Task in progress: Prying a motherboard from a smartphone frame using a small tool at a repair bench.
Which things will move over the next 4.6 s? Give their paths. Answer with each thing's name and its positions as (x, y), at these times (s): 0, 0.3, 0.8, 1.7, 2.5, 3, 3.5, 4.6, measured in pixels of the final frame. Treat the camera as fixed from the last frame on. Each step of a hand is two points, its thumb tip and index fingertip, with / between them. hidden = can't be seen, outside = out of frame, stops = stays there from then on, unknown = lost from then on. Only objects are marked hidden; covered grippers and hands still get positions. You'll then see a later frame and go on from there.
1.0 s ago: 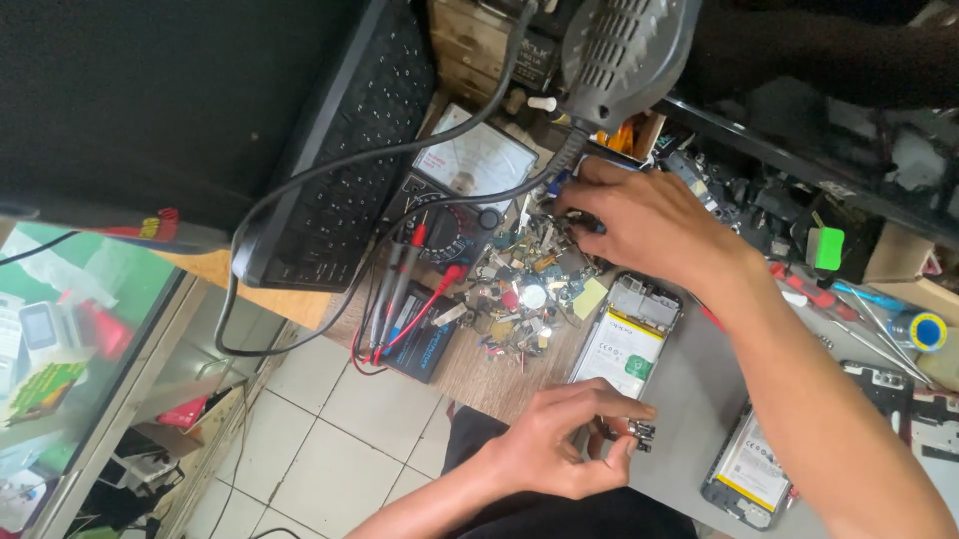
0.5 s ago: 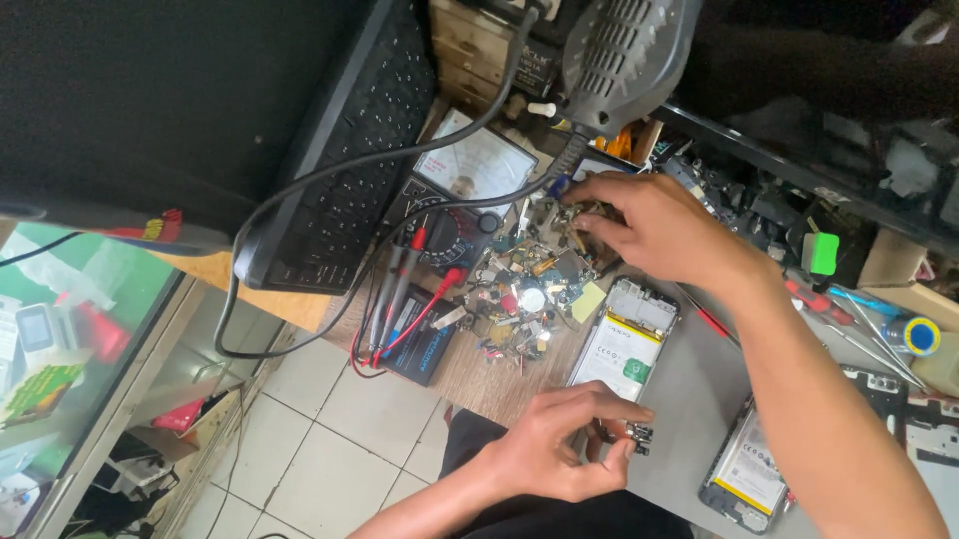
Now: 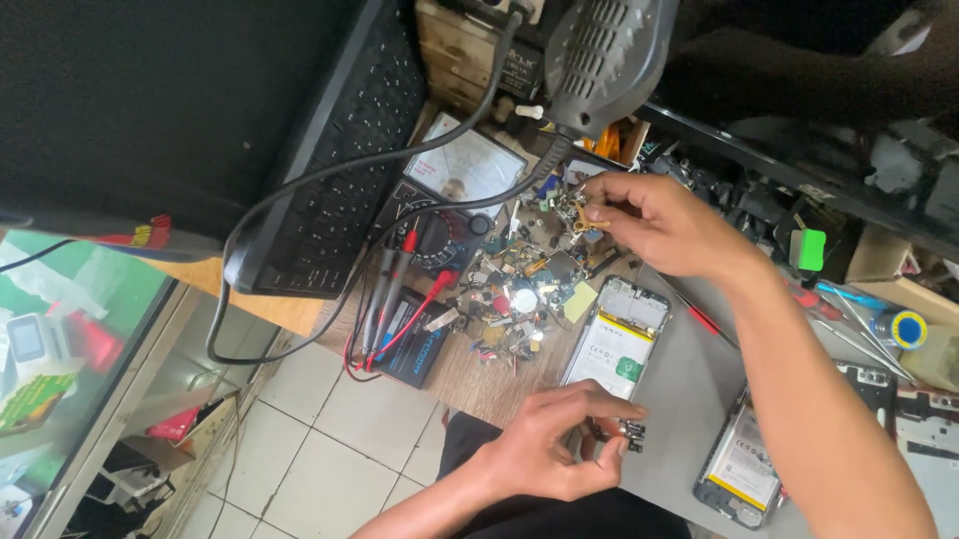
phone motherboard with copper shield: hidden hidden (822, 372) (822, 372) (827, 375) (782, 369) (722, 370) (721, 367)
silver phone frame with white battery and green sticker: (616, 343) (616, 343) (616, 343) (616, 343) (617, 353) (637, 369) (645, 383) (649, 388)
small black and silver phone component: (631, 434) (631, 432) (633, 433) (619, 373) hidden hidden hidden hidden
small scrap flex part: (586, 216) (573, 220) (656, 194) hidden hidden hidden hidden hidden
left hand: (626, 441)/(636, 417) (625, 441)/(638, 415) (629, 443)/(639, 418) (623, 391)/(609, 358) (668, 404)/(622, 329) (657, 428)/(656, 355) (664, 433)/(662, 372) (689, 420)/(707, 379)
right hand: (587, 215)/(596, 232) (584, 225)/(569, 208) (673, 202)/(665, 190) (717, 409)/(717, 384) (788, 386)/(838, 355) (743, 382)/(782, 344) (724, 360)/(719, 346) (722, 355)/(709, 349)

